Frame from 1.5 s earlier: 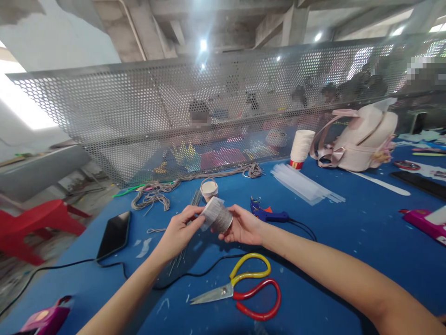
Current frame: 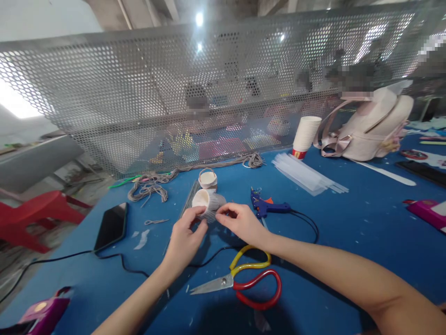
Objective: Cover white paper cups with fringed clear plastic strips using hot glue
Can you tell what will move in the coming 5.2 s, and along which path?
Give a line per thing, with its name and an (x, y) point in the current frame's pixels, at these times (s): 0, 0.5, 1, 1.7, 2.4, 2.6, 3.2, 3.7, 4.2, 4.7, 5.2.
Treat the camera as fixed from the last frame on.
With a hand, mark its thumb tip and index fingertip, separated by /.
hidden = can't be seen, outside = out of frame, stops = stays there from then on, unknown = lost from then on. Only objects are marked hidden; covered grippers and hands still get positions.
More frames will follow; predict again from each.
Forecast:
twine-wrapped paper cup with fringed plastic strip: (209, 204) (208, 203) (210, 205) (212, 212) (209, 215) (210, 216) (212, 214) (211, 210) (212, 207) (214, 211) (216, 216)
left hand: (204, 220)/(208, 212) (204, 223)/(208, 212) (207, 218)/(208, 215) (212, 215)/(211, 221) (196, 209)/(204, 211) (196, 211)/(208, 209) (203, 215)/(207, 212) (205, 217)/(207, 213) (207, 222)/(208, 216) (207, 218)/(206, 221) (209, 224)/(207, 224)
right hand: (217, 217)/(215, 221) (215, 220)/(213, 223) (219, 215)/(220, 219) (218, 219)/(222, 221) (216, 220)/(218, 207) (218, 215)/(218, 212) (220, 221)/(218, 210) (220, 220)/(219, 224) (217, 223)/(218, 223) (249, 206)/(241, 202) (278, 212)/(264, 201)

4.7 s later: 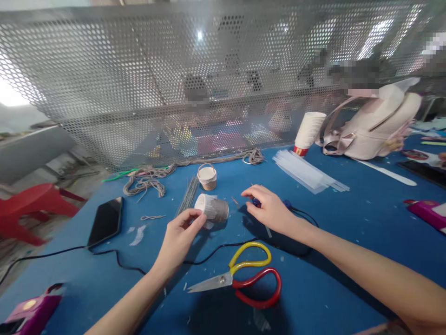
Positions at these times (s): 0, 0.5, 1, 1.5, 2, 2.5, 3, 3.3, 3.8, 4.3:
blue hot glue gun: (255, 202) (261, 202) (264, 202) (242, 239) (240, 238) stops
right hand: (250, 203)/(241, 199) (278, 210)/(264, 198) (264, 215)/(259, 211) (250, 250)/(246, 246) (249, 250)/(245, 246) (248, 252)/(244, 249) stops

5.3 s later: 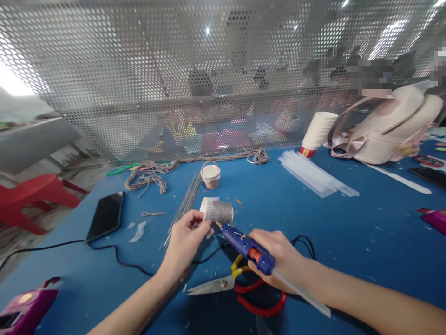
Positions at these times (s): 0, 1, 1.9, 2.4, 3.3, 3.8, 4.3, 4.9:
blue hot glue gun: (249, 248) (248, 246) (245, 217) (246, 217) (243, 214) (242, 215) (246, 214) (255, 201)
left hand: (213, 219)/(208, 222) (213, 220)/(208, 224) (222, 224)/(218, 218) (227, 227)/(222, 223) (226, 229)/(221, 229) (227, 228)/(221, 229) (223, 228)/(219, 229) (221, 228)/(218, 229)
right hand: (255, 257)/(251, 253) (256, 256)/(253, 253) (233, 231)/(235, 224) (234, 229)/(239, 226) (233, 226)/(241, 224) (232, 230)/(240, 225) (238, 228)/(242, 225) (242, 210)/(239, 207)

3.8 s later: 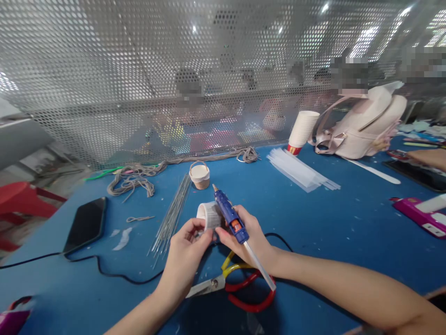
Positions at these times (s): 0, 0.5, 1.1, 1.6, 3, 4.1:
blue hot glue gun: (231, 215) (235, 213) (244, 200) (244, 206) (241, 200) (230, 214)
left hand: (216, 228)/(210, 230) (211, 229)/(208, 230) (210, 229)/(207, 230) (196, 219)/(209, 210) (209, 233)/(214, 214) (218, 224)/(215, 212)
right hand: (221, 230)/(229, 225) (227, 228)/(231, 224) (230, 209)/(229, 206) (230, 221)/(231, 215) (229, 214)/(232, 210) (222, 226)/(226, 221)

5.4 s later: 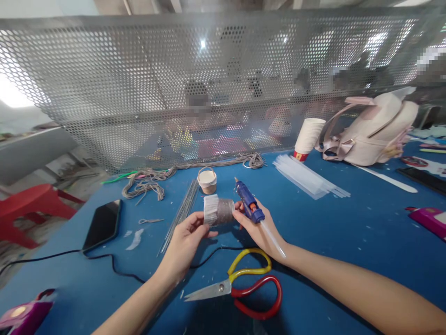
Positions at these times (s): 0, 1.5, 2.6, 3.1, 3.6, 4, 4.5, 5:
twine-wrapped paper cup with fringed plastic strip: (219, 210) (212, 212) stops
blue hot glue gun: (249, 200) (239, 235) (237, 237) (240, 238) (238, 240) (239, 241) (240, 238) (243, 236)
left hand: (213, 224)/(216, 219) (212, 221)/(209, 218) (210, 223)/(208, 220) stops
right hand: (236, 213)/(238, 209) (236, 243)/(246, 249) (236, 247)/(247, 249) (237, 247)/(247, 250) (238, 248)/(248, 251) (238, 249)/(247, 253) (239, 246)/(249, 252) (239, 245)/(250, 251)

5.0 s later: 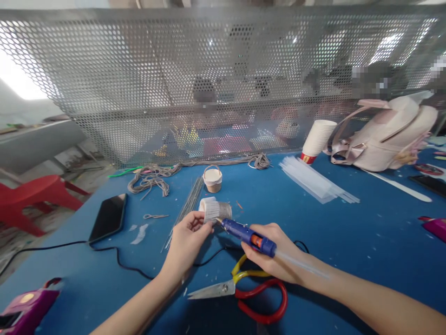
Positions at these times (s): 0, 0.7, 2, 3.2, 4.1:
twine-wrapped paper cup with fringed plastic strip: (215, 210) (217, 214) (218, 211) (221, 218) (220, 215)
blue hot glue gun: (249, 236) (256, 228) (244, 211) (252, 206) (242, 210)
left hand: (215, 222)/(212, 219) (214, 218)/(210, 223) (223, 227)/(220, 223) (217, 221)/(213, 221) (221, 228)/(221, 225)
right hand: (245, 246)/(256, 252) (248, 236)/(261, 244) (229, 222)/(235, 222) (238, 216)/(242, 215) (229, 224)/(235, 214)

